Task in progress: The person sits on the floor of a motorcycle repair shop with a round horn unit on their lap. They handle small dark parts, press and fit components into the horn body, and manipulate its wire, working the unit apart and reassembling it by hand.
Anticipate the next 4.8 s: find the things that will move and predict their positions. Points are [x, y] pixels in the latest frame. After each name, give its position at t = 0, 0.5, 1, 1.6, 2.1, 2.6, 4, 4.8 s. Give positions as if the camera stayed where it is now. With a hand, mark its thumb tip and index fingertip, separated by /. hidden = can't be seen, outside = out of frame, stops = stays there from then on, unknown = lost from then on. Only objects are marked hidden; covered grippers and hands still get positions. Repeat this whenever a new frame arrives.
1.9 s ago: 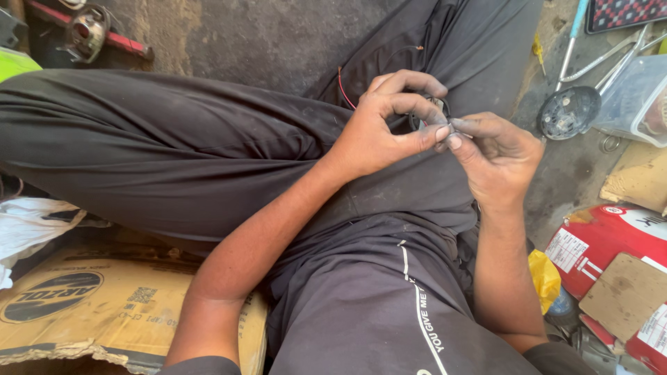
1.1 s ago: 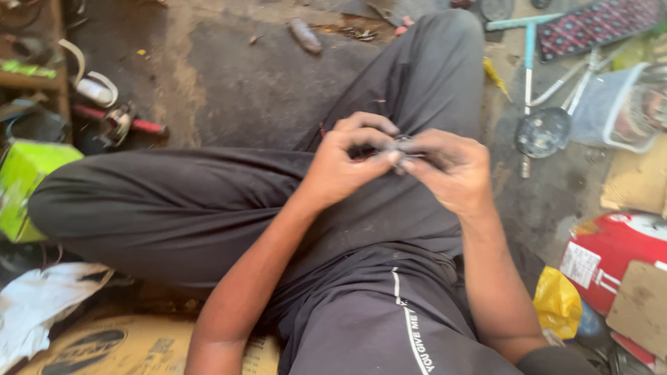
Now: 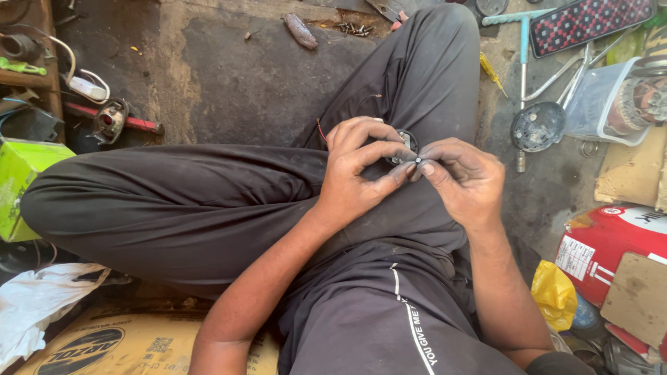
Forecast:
left hand: [406, 171]/[403, 153] [384, 152]/[387, 138] [377, 147]/[380, 132] [375, 144]/[378, 130] [375, 142]/[376, 129] [367, 142]/[369, 127] [376, 144]/[377, 129] [374, 144]/[375, 129]
right hand: [425, 164]/[424, 157] [486, 154]/[489, 150] [476, 159]/[477, 148] [487, 115]/[488, 107] [474, 189]/[472, 174] [486, 110]/[489, 101] [480, 165]/[477, 152] [480, 155]/[479, 147]

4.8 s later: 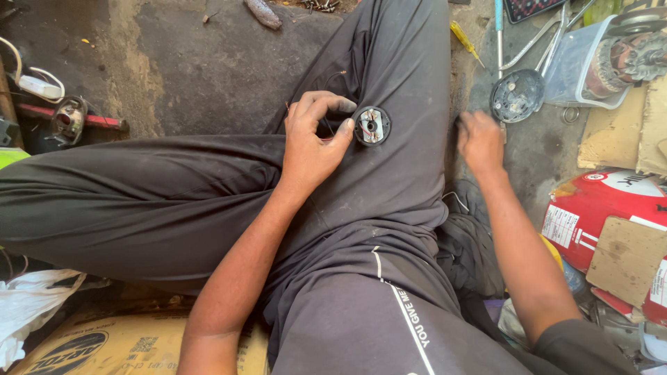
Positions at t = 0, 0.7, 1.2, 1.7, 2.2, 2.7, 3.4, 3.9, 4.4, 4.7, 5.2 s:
small dark carbon brush: hidden [489, 166] [484, 201] [478, 197] [473, 200] [472, 199] hidden hidden hidden hidden hidden
left hand: [349, 125]/[347, 110] [412, 166]/[412, 148] [467, 214]/[457, 199] [463, 220]/[456, 193] [455, 216]/[454, 195] [458, 206]/[449, 187] [410, 197]/[407, 185] stops
right hand: [463, 130]/[461, 122] [496, 167]/[486, 170] [487, 205]/[484, 195] [481, 200]/[488, 184] [482, 203]/[491, 185] [478, 204]/[480, 193] [459, 135]/[462, 129] [456, 137]/[458, 129] [462, 121]/[460, 111] [461, 146]/[455, 132] [466, 126]/[460, 115]

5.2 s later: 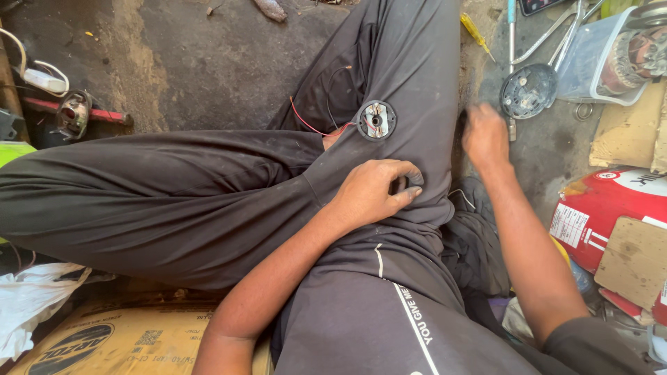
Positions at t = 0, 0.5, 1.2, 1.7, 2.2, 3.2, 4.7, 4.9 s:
small dark carbon brush: hidden hidden hidden hidden [507, 192] hidden [472, 170] [473, 166]
left hand: [415, 193]/[415, 179] [415, 195]/[415, 180] [415, 194]/[416, 179] [419, 196]/[419, 181] [488, 206]/[490, 187] [423, 193]/[424, 177] [464, 172]/[465, 166] [463, 176]/[463, 163]
right hand: [474, 122]/[468, 110] [477, 101]/[474, 91] [476, 96]/[477, 94] [469, 142]/[472, 135] [520, 196]/[511, 187] [462, 154]/[460, 141] [479, 177]/[486, 167] [477, 172]/[484, 161]

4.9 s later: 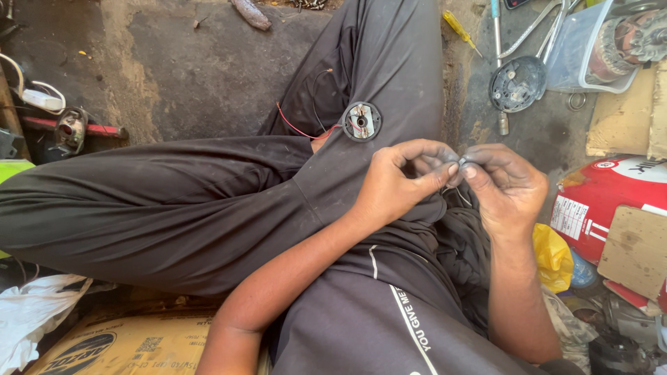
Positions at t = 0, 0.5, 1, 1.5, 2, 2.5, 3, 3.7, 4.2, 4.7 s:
left hand: [452, 171]/[452, 159] [440, 182]/[444, 163] [436, 181]/[441, 163] [434, 181]/[439, 162] [435, 180]/[439, 161] stops
right hand: [467, 167]/[472, 155] [452, 143]/[456, 139] [448, 142]/[453, 139] [458, 133]/[461, 129] [456, 138]/[459, 131] [455, 137]/[460, 136] [458, 102]/[465, 101] [452, 107]/[460, 103] [452, 131]/[461, 131] [461, 74]/[468, 78]

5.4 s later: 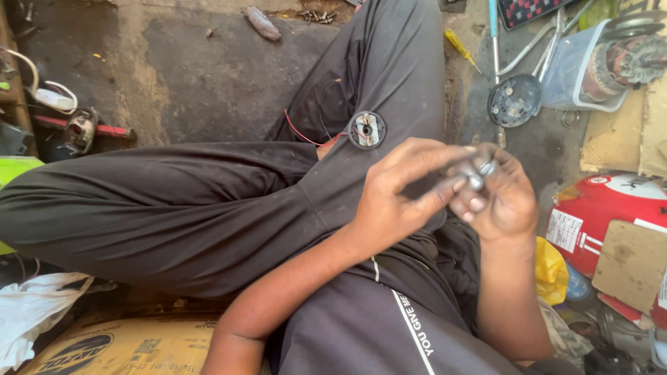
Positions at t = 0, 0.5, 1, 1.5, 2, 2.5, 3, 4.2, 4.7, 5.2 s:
small dark carbon brush: [484, 167] [433, 166] [419, 170] [411, 153] [379, 136] [379, 138] [378, 139] [381, 141] stops
left hand: [451, 185]/[458, 154] [415, 174]/[420, 152] [408, 176]/[415, 161] [382, 153]/[378, 143] [376, 157]/[373, 121] [375, 154]/[374, 121] [375, 156]/[374, 124] [376, 157]/[375, 126] [377, 158]/[375, 132] [375, 157]/[375, 133]
right hand: [497, 165]/[481, 171] [439, 178]/[439, 166] [419, 172]/[433, 167] [419, 155]/[428, 152] [387, 136]/[388, 129] [387, 142]/[388, 133] [387, 143]/[386, 135] [392, 145]/[389, 136] [394, 148]/[394, 140] [392, 149]/[393, 142]

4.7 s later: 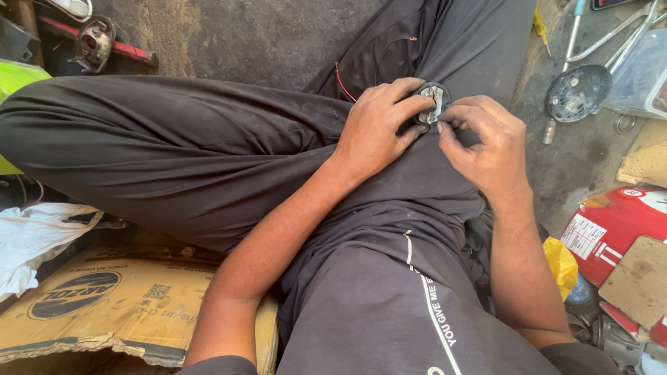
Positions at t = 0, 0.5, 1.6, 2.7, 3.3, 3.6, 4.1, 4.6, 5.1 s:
small dark carbon brush: [436, 120] [436, 120] [438, 117] [436, 114] [437, 113] [437, 113] [438, 114] [451, 107] [471, 115]
left hand: [422, 132]/[429, 103] [420, 132]/[429, 104] [421, 132]/[428, 104] [420, 132]/[431, 96] [421, 130]/[431, 95] [425, 132]/[425, 84] [426, 131]/[426, 84] [424, 131]/[431, 78] [423, 132]/[437, 75]
right hand: [445, 125]/[449, 116] [442, 126]/[447, 117] [445, 120]/[447, 113] [444, 118]/[449, 111] [444, 117]/[447, 108] [444, 118]/[448, 109] [445, 117]/[449, 108] [456, 113]/[463, 107] [480, 121]/[486, 111]

